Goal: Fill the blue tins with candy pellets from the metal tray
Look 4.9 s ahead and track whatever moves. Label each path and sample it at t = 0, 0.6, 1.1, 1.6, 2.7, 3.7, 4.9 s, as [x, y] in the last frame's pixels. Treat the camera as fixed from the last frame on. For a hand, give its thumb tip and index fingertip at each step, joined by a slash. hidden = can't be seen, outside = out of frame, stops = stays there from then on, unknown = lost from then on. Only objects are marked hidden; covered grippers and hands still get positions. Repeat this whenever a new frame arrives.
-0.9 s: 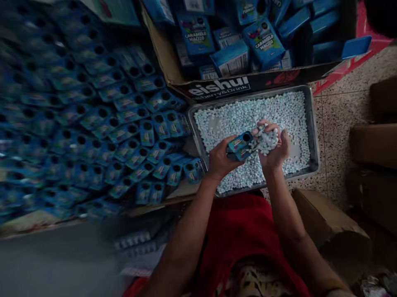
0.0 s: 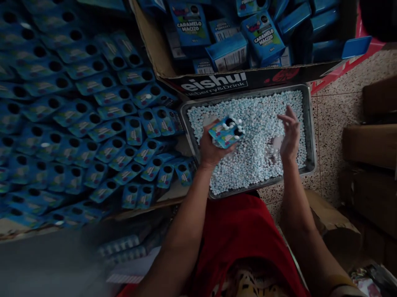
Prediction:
pair of blue candy tins: [225, 133] [247, 131] [233, 146] [232, 148] [222, 144] [229, 150] [224, 148]
left hand: [237, 144]/[219, 123] [253, 141]/[248, 125] [233, 158]/[228, 137] [237, 159]/[227, 140] [230, 155]/[213, 137] [237, 157]/[222, 141] [219, 156]/[223, 143]
right hand: [294, 125]/[272, 118] [269, 127]/[260, 119] [274, 122]/[266, 123] [273, 132]/[253, 139] [256, 127]/[259, 125] [256, 143]/[266, 122] [265, 126]/[257, 139]

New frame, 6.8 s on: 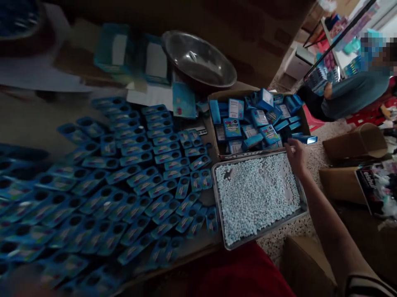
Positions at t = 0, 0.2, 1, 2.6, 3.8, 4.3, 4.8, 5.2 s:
blue candy tin: [253, 141] [253, 141] [245, 150] [261, 195] hidden [221, 221] [232, 194] [238, 180]
blue candy tin: [270, 134] [270, 134] [272, 167] [263, 186] hidden [210, 213] [224, 188] [231, 176]
right hand: [285, 144]/[286, 143] [266, 138]/[276, 139] [268, 175]/[268, 155] [262, 200]/[261, 206] [258, 228]/[253, 228] [237, 240]/[231, 240] [278, 189]/[278, 180] [280, 184]/[284, 177]

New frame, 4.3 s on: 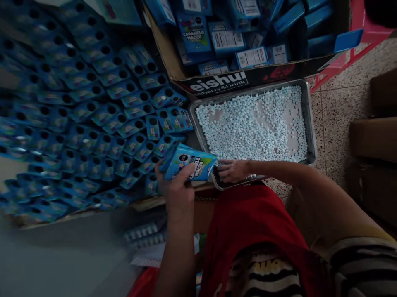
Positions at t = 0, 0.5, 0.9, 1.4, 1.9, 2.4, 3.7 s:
blue candy tin: [193, 164] [214, 138] [224, 124] [254, 125] [252, 127] [251, 132] [250, 136]
blue candy tin: [177, 154] [201, 130] [214, 118] [245, 119] [246, 118] [245, 123] [246, 127]
right hand: [230, 182]/[225, 182] [279, 138]/[280, 127] [282, 131]/[290, 124] [271, 129]/[270, 120] [284, 126]/[282, 127] [287, 114]/[284, 114] [284, 114]/[273, 119]

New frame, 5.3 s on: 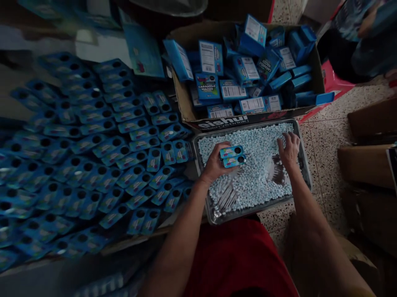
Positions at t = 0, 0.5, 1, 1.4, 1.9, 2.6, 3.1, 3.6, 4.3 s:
blue candy tin: [234, 161] [254, 159] [242, 173] [238, 169] [239, 170] [229, 168] [230, 167] [231, 165] [232, 160]
blue candy tin: [231, 152] [256, 151] [239, 163] [236, 161] [237, 163] [226, 159] [226, 158] [227, 156] [225, 151]
left hand: [239, 168]/[231, 149] [258, 171]/[256, 150] [246, 178]/[237, 159] [244, 175]/[235, 158] [244, 176]/[236, 159] [233, 173]/[222, 157] unknown
right hand: [279, 139]/[281, 134] [262, 141]/[259, 143] [277, 149]/[268, 153] [278, 151]/[262, 155] [267, 159]/[251, 167] [256, 155]/[257, 149] [259, 150]/[249, 154] [258, 146]/[261, 141] [280, 156]/[277, 163]

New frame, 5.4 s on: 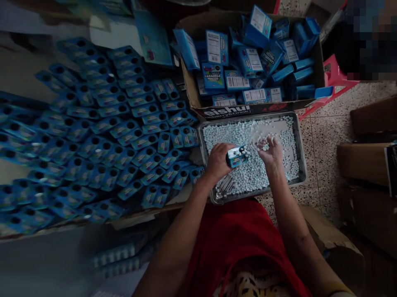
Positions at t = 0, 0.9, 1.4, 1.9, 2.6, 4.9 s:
blue candy tin: [236, 161] [237, 157] [238, 154] [239, 155] [236, 159] [138, 204]
blue candy tin: [234, 153] [234, 147] [235, 145] [237, 145] [233, 150] [124, 210]
left hand: [238, 163]/[234, 148] [245, 166]/[233, 143] [245, 164]/[234, 141] [246, 163]/[238, 142] [242, 169]/[235, 147] [161, 199]/[109, 211]
right hand: [269, 132]/[268, 140] [263, 156]/[266, 154] [253, 154]/[251, 153] [252, 154]/[247, 150] [270, 150]/[271, 149] unknown

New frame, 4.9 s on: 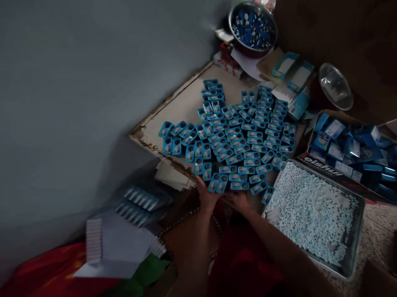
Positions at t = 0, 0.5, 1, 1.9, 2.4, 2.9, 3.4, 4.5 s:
blue candy tin: [221, 184] [223, 170] [225, 167] hidden hidden hidden hidden hidden
blue candy tin: [214, 182] [216, 168] [218, 163] hidden hidden hidden hidden hidden
blue candy tin: hidden hidden hidden hidden hidden [341, 144] [338, 179] [297, 215]
blue candy tin: [356, 174] [356, 174] [356, 174] [356, 174] [356, 174] [371, 170] [346, 189] [295, 225]
left hand: [228, 190]/[198, 173] [229, 175]/[211, 157] unknown

